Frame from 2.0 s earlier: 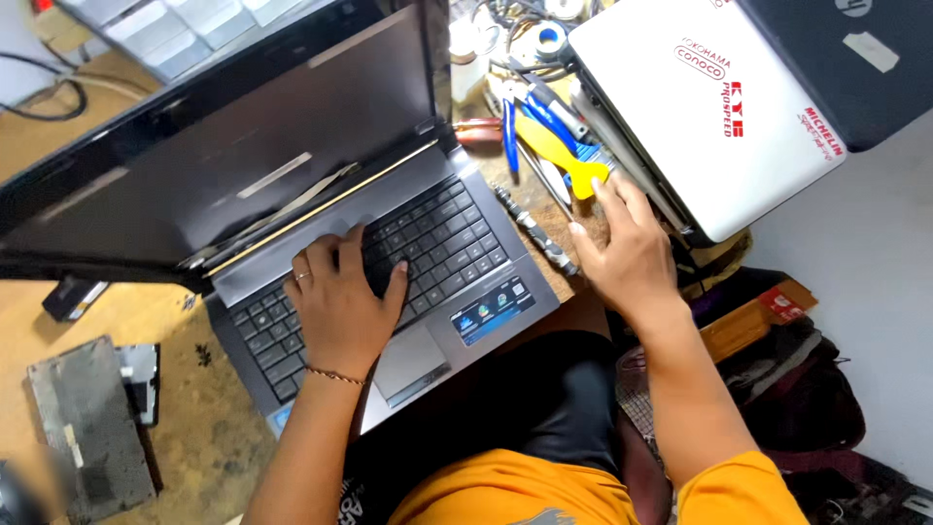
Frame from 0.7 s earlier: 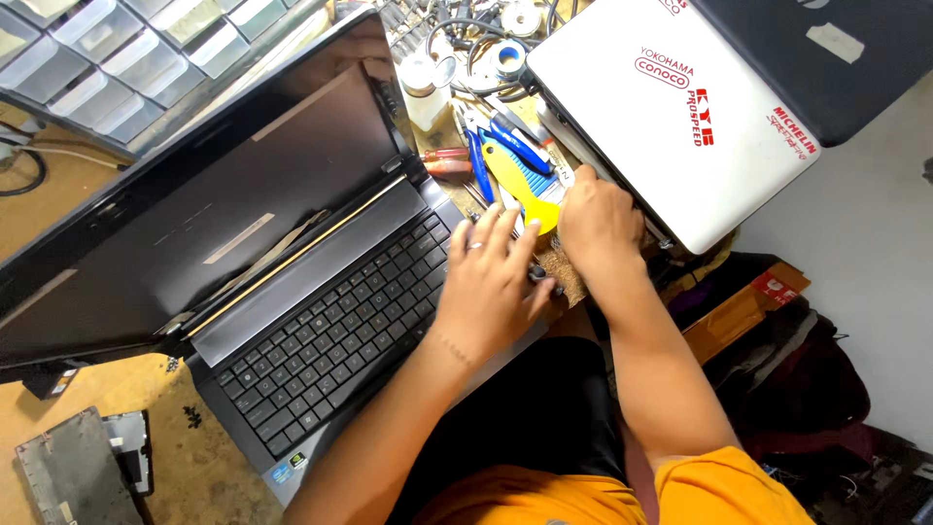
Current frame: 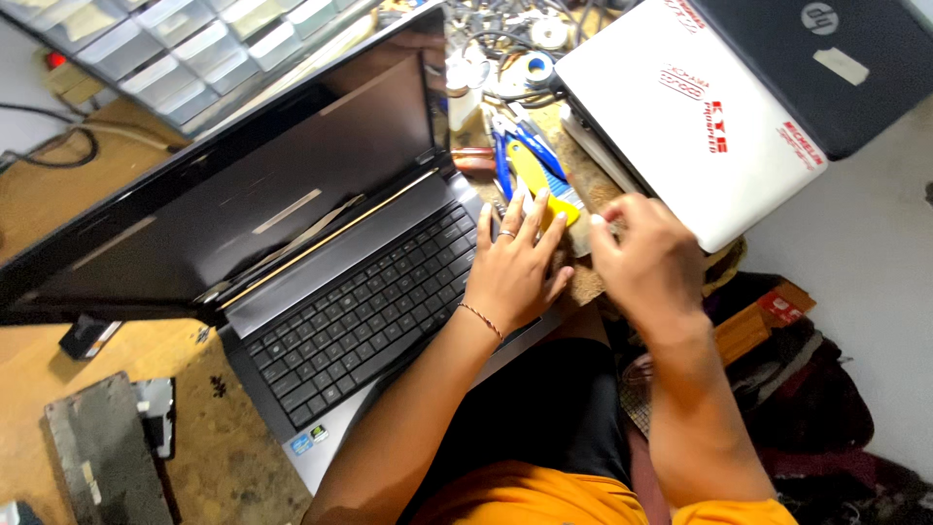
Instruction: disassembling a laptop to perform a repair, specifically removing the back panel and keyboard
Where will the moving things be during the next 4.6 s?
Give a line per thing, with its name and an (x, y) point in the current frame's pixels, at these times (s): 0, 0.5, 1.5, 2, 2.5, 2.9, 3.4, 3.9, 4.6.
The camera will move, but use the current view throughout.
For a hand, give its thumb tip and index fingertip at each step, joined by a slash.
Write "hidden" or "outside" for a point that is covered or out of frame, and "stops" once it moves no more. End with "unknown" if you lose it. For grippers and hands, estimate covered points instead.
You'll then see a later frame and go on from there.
black laptop keyboard with silver backing: (367, 312) (367, 312) (367, 312) (367, 312) (382, 315) (389, 307) (350, 310) (409, 367) (394, 378)
small white and red pry blade: hidden hidden (293, 299) (307, 293) (373, 254) (399, 243) (458, 213) (532, 328) (400, 312)
left hand: (567, 273)/(561, 217) (326, 343)/(288, 318) (304, 353)/(273, 331) (291, 359)/(266, 335) (308, 351)/(273, 327) (302, 355)/(271, 330) (246, 369)/(198, 342) (337, 438)/(327, 425) (369, 517)/(341, 434)
right hand: (600, 223)/(608, 225) (481, 313)/(461, 302) (306, 298)/(303, 289) (315, 338)/(311, 286) (375, 302)/(379, 255) (413, 292)/(412, 243) (442, 249)/(453, 213) (519, 340)/(501, 316) (402, 317)/(374, 305)

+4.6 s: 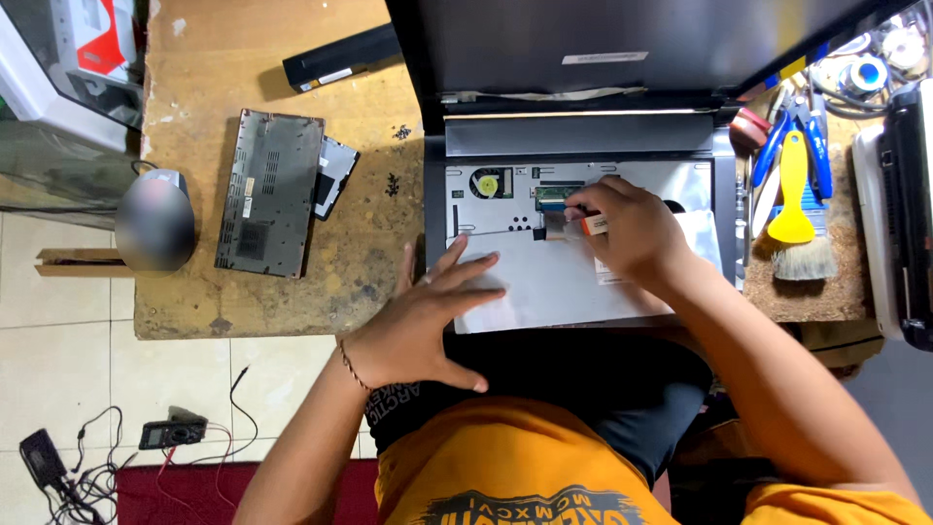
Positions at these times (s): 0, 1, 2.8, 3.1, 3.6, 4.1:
black laptop keyboard with silver backing: (583, 274) (576, 275) (253, 164) (268, 166) (281, 178) (619, 338)
small white and red pry blade: (590, 223) (586, 231) hidden hidden (751, 295) hidden
left hand: (495, 372)/(504, 291) (531, 228)/(533, 205) (322, 240)/(225, 218) (324, 245)/(227, 221) (313, 260)/(225, 230) (533, 386)/(525, 322)
right hand: (589, 229)/(570, 202) (585, 240)/(572, 207) (729, 248)/(741, 224) (737, 264)/(758, 239) (733, 296)/(756, 267) (838, 420)/(775, 331)

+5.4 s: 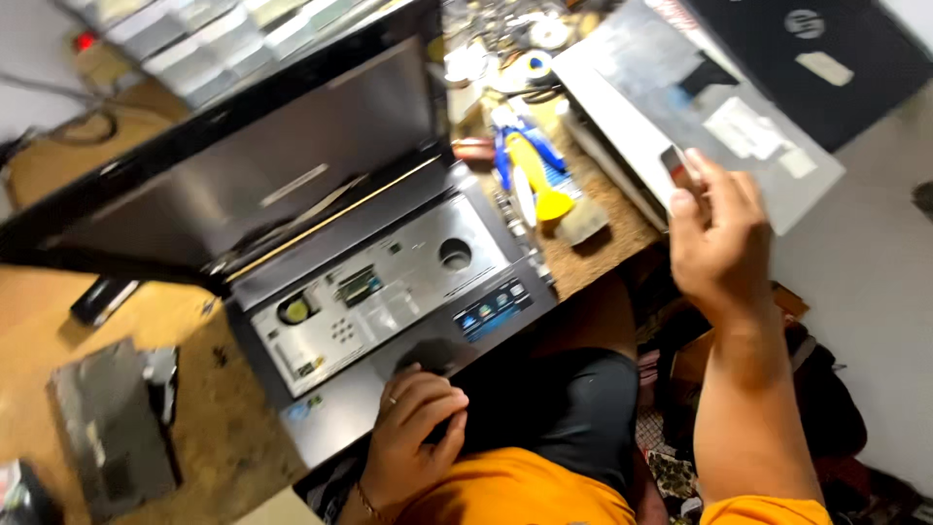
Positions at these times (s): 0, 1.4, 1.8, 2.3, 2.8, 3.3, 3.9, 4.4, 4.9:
black laptop keyboard with silver backing: (707, 120) (684, 129) stops
small white and red pry blade: (679, 169) hidden hidden hidden hidden hidden (566, 205) stops
black and silver precision screwdriver: (522, 236) (522, 236) (522, 236) (484, 316) (423, 342) (421, 403) (397, 427) (418, 404) (413, 383)
thin metal file: hidden (511, 191) (499, 212) (466, 278) hidden hidden (506, 245) stops
left hand: (460, 412)/(465, 400) (425, 408)/(422, 397) (468, 303)/(450, 268) (461, 275)/(461, 260) (375, 291)/(385, 289) (383, 342)/(396, 342) (349, 374)/(363, 376) (346, 343)/(363, 346) (336, 351)/(375, 335)
right hand: (681, 196)/(690, 164) (515, 210)/(525, 205) (497, 243)/(497, 233) (462, 285)/(455, 263) (500, 283)/(494, 259) (527, 213)/(528, 207) (524, 230)/(520, 227) (394, 402)/(380, 419) (385, 404)/(386, 418)

